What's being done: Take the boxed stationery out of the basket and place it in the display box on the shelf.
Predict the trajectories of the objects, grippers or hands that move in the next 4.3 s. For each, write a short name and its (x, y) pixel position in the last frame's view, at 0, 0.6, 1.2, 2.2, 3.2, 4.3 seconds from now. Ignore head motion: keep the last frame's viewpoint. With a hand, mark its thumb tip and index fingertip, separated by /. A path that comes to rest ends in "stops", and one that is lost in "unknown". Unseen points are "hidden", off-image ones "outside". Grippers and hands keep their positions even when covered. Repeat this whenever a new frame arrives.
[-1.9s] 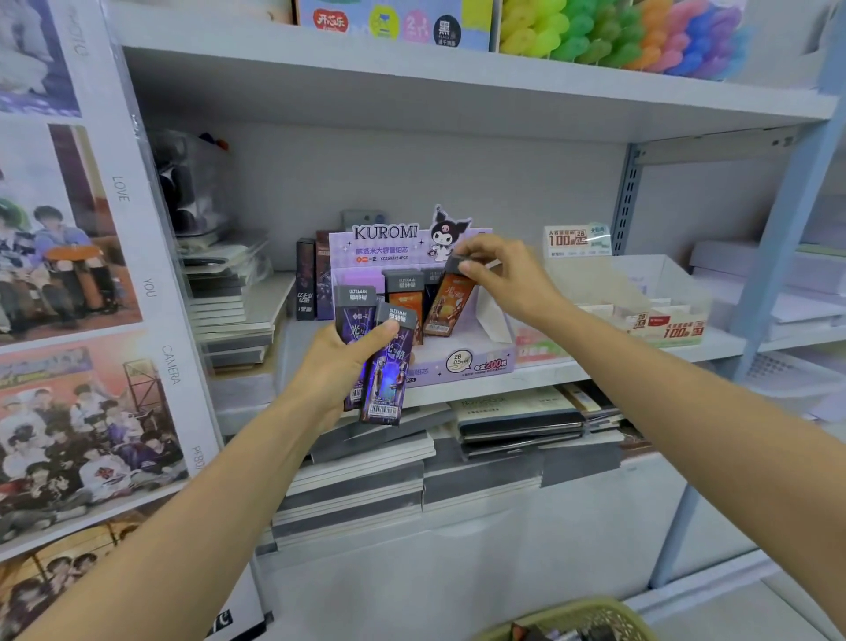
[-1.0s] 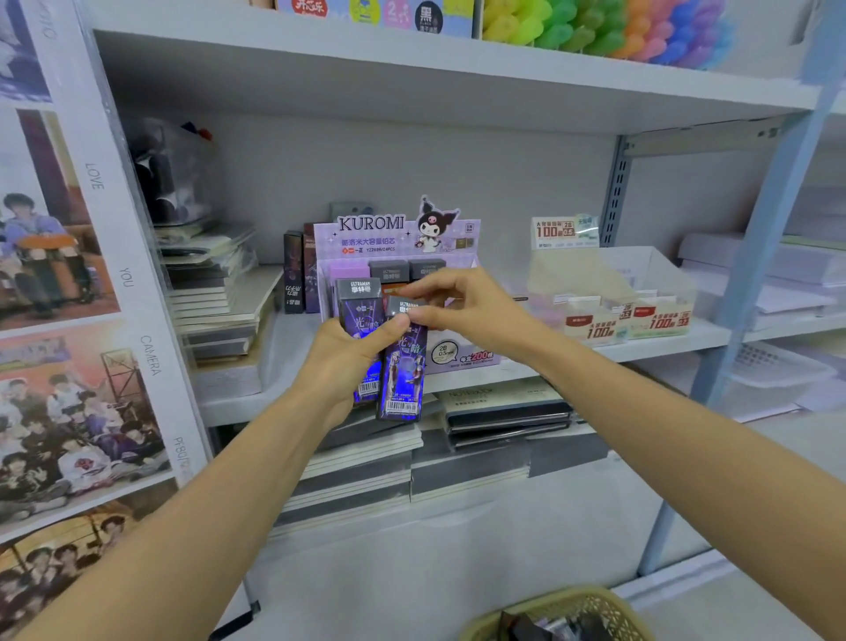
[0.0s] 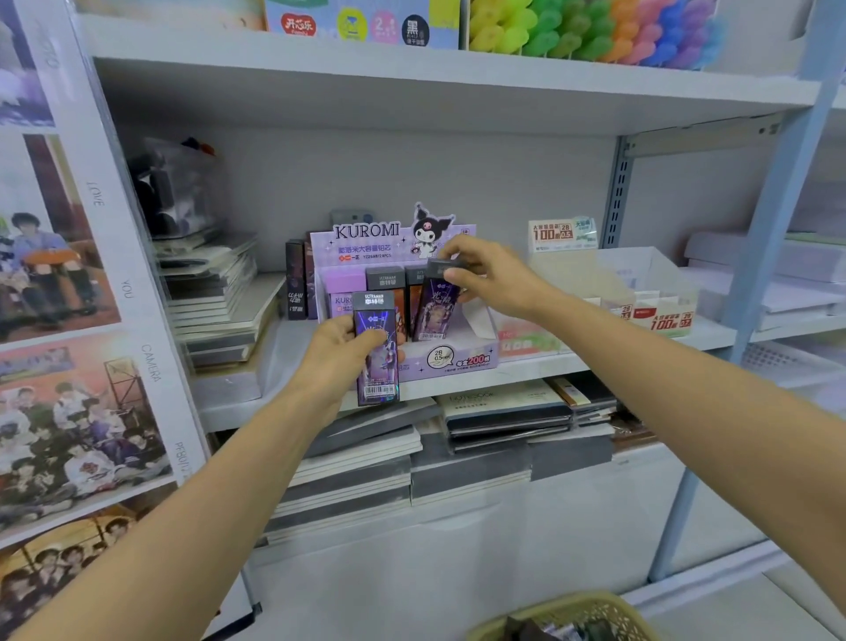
purple holographic lead refill box: (377, 348) (386, 348) (411, 288) (389, 303) stops
orange lead refill box with black back: hidden hidden hidden outside outside (548, 625)
dark lead refill box with black back: hidden hidden hidden hidden (520, 635) (488, 626)
left hand: (383, 336)/(390, 327) (398, 345)/(385, 330) (373, 405)/(374, 358) (384, 401)/(382, 358) outside (519, 615)/(515, 622)
right hand: (447, 272)/(439, 266) (435, 262)/(430, 245) (432, 265)/(424, 251) (437, 308)/(420, 291) outside (545, 637)/outside

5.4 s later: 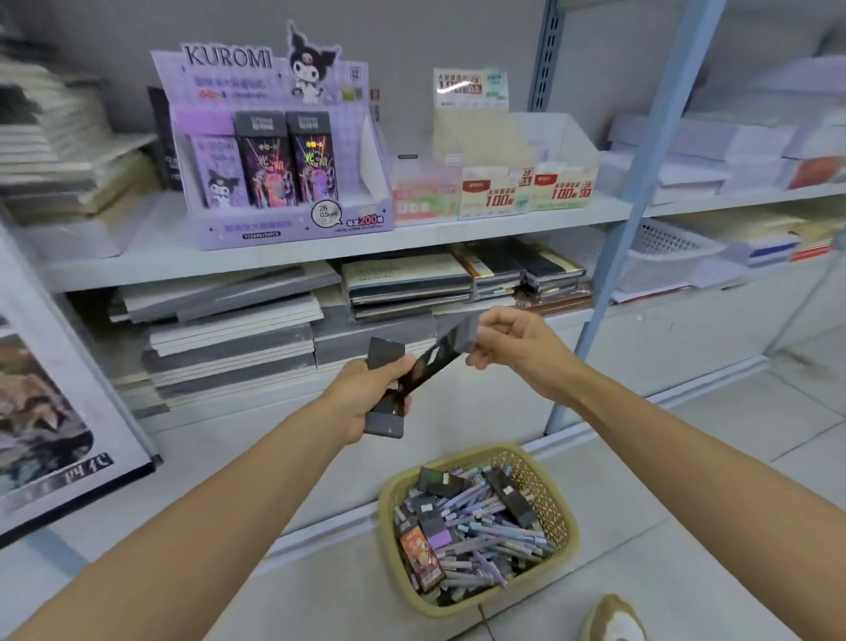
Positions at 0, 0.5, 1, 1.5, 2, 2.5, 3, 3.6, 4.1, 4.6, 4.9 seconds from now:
orange lead refill box with black back: (438, 357) (389, 297) (359, 143) (280, 110) (262, 110) (165, 44) stops
purple lead refill box with black back: (386, 390) (341, 351) (322, 274) (251, 213) (255, 213) (326, 175) (366, 158) (348, 134) (353, 129) (351, 150) (353, 150)
dark lead refill box with black back: hidden hidden hidden (211, 189) (218, 188) (277, 182) (313, 190) (286, 171) (255, 191) (270, 196) (267, 197)
left hand: (418, 358)/(412, 371) (362, 295)/(360, 310) (322, 251)/(339, 245) (245, 179)/(232, 158) (252, 187)/(235, 161) (309, 170)/(298, 156) (293, 102)/(334, 143) (303, 161)/(294, 144) (259, 186)/(255, 171) (270, 187)/(264, 176) (274, 190)/(262, 178)
right hand: (472, 338)/(466, 333) (447, 290)/(420, 263) (410, 139)/(407, 128) (321, 114)/(314, 113) (317, 135)/(318, 117) (333, 129)/(333, 103) (380, 147)/(375, 136) (353, 86)/(353, 75) (364, 97)/(364, 80) (360, 119)/(357, 105) (359, 115)/(356, 100)

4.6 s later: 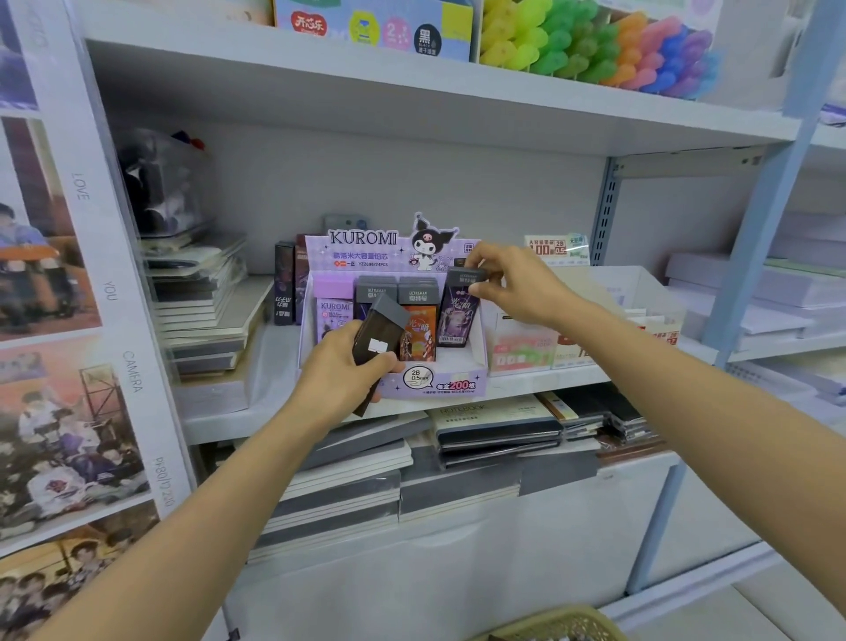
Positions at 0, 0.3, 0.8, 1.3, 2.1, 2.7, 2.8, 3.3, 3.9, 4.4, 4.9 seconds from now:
dark lead refill box with black back: (378, 346) (377, 347) (378, 349) (382, 349) (409, 351) (417, 332) (424, 332) (458, 315) (466, 315) (459, 316) (443, 308)
left hand: (393, 349)/(390, 340) (397, 352)/(390, 344) (397, 352)/(392, 343) (401, 354)/(395, 345) (424, 358)/(421, 350) (435, 341)/(434, 325) (442, 344)/(442, 324) (467, 360)/(440, 302) (432, 408)/(448, 358) (432, 410)/(449, 360) (456, 431)/(462, 393)
right hand: (471, 286)/(469, 274) (468, 281)/(464, 267) (470, 281)/(464, 268) (473, 276)/(459, 269) (454, 289)/(446, 280) (451, 262)/(447, 269) (434, 301)/(434, 307) (493, 289)/(487, 261) (483, 287)/(468, 266) (472, 295)/(462, 270) (521, 398)/(508, 400)

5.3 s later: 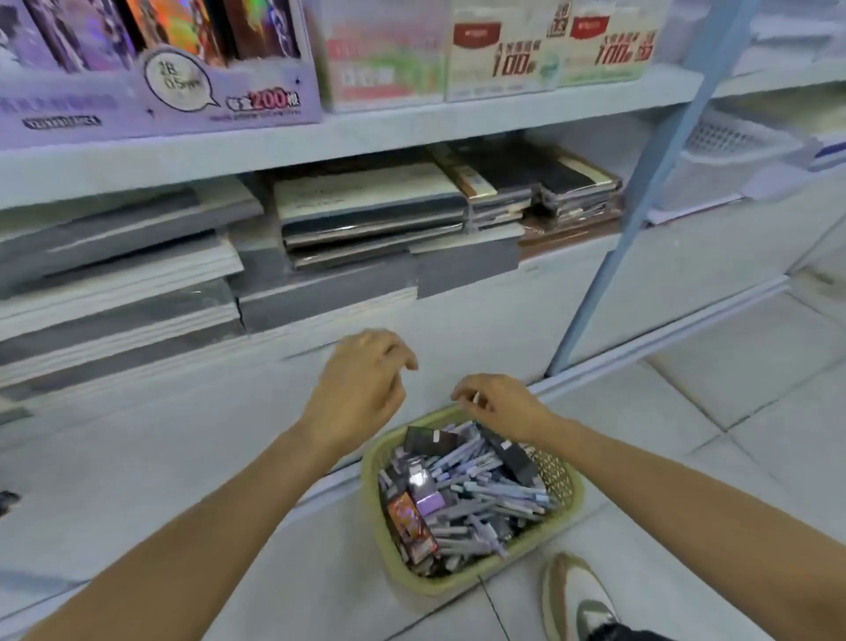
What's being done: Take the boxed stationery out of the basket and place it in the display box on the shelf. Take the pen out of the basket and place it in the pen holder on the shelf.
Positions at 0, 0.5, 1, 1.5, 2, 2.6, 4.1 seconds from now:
mint green pen: hidden hidden (490, 420) (454, 409) (477, 395) (518, 243) outside
mint green pen: hidden hidden hidden (468, 468) (419, 441) (404, 320) outside
pale pink pen: hidden hidden hidden (462, 474) (423, 455) (394, 329) outside
lavender and blue pen: hidden hidden hidden (472, 483) (410, 441) (388, 337) outside
left hand: (390, 376)/(409, 363) (441, 517)/(445, 491) (452, 472)/(455, 470) (467, 413)/(473, 420) (425, 373)/(425, 394) (477, 285)/(454, 273) outside
right hand: (461, 398)/(455, 398) (501, 510)/(497, 480) (492, 440)/(496, 453) (455, 436)/(444, 455) (478, 420)/(471, 439) (484, 269)/(481, 264) outside

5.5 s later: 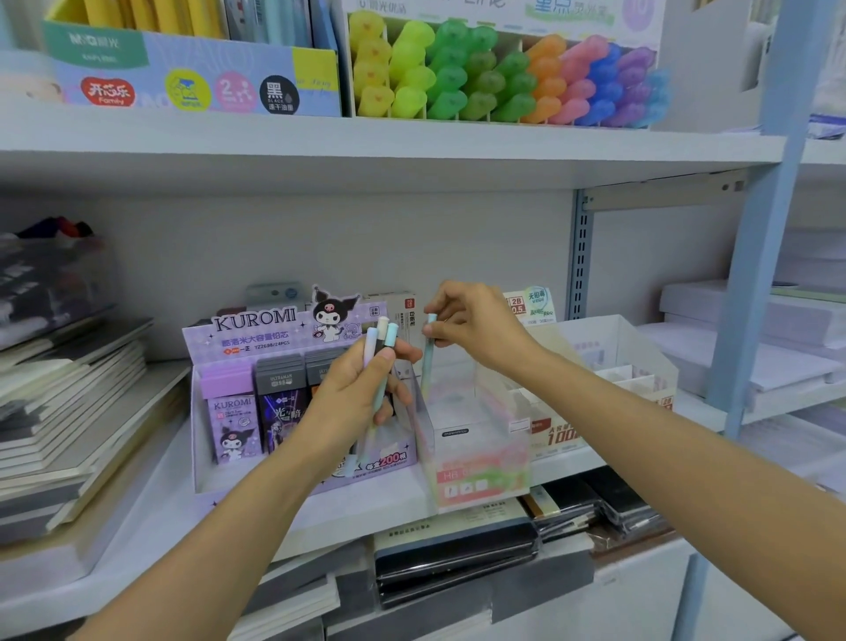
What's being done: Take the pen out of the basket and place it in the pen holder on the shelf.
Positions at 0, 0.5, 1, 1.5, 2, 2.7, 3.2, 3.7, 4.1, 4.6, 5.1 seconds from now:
mint green pen: (428, 354) (423, 362) (416, 373) stops
mint green pen: (383, 374) (385, 368) (431, 328) (444, 358) (431, 372) (440, 375) stops
pale pink pen: (374, 383) (373, 383) (373, 382) (376, 382) (379, 373) (440, 341) (451, 358) (450, 364) stops
lavender and blue pen: (364, 394) (362, 399) (359, 397) (361, 403) (368, 406) (389, 391) (384, 389) (386, 390) (394, 387) (408, 335) (439, 353)
left hand: (387, 348)/(411, 349) (393, 344)/(420, 351) (395, 341)/(420, 339) (385, 350)/(407, 366) (391, 365)/(412, 370) (410, 344)/(437, 349) (394, 359)/(422, 364) (399, 375)/(418, 382) (407, 381)/(425, 374) (391, 357)/(393, 334) (434, 328)/(428, 323)
right hand: (425, 327)/(430, 315) (408, 308)/(405, 314) (467, 263)/(462, 257) (450, 314)/(449, 313) (429, 334)/(433, 327) (458, 280)/(448, 279) (458, 318)/(457, 318) (451, 317)/(452, 306) (448, 309)/(446, 296) (478, 322)/(477, 334) (421, 309)/(417, 294)

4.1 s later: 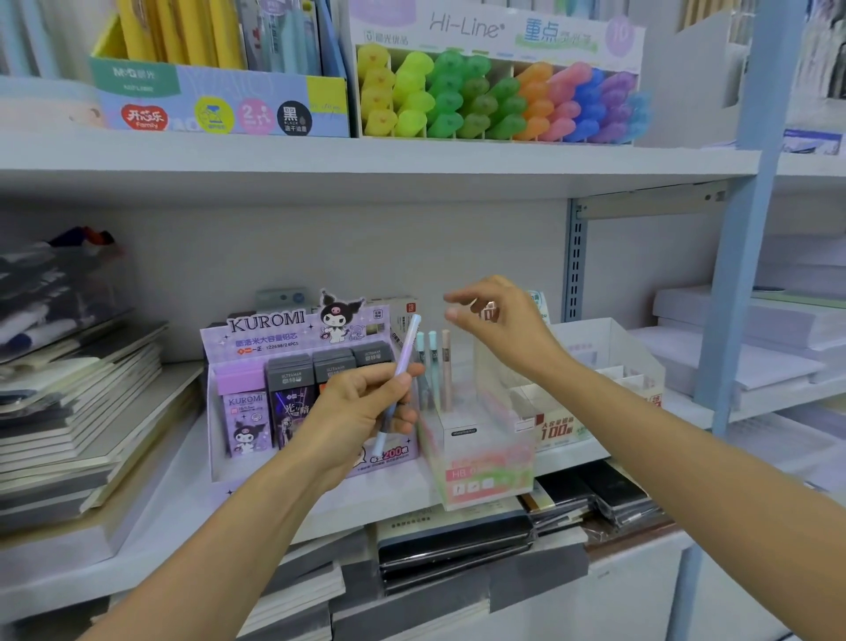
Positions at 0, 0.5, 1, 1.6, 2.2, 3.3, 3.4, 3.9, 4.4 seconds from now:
lavender and blue pen: (397, 383) (409, 334) (438, 351) (465, 353) (452, 362) hidden hidden hidden hidden
left hand: (409, 378)/(425, 371) (394, 354)/(396, 333) (433, 327)/(428, 323) (470, 446)/(456, 394) (471, 439)/(451, 374) outside outside outside outside
right hand: (447, 311)/(444, 300) (474, 322)/(473, 334) (421, 310)/(418, 297) (467, 325)/(465, 322) (451, 317)/(452, 314) outside outside outside outside

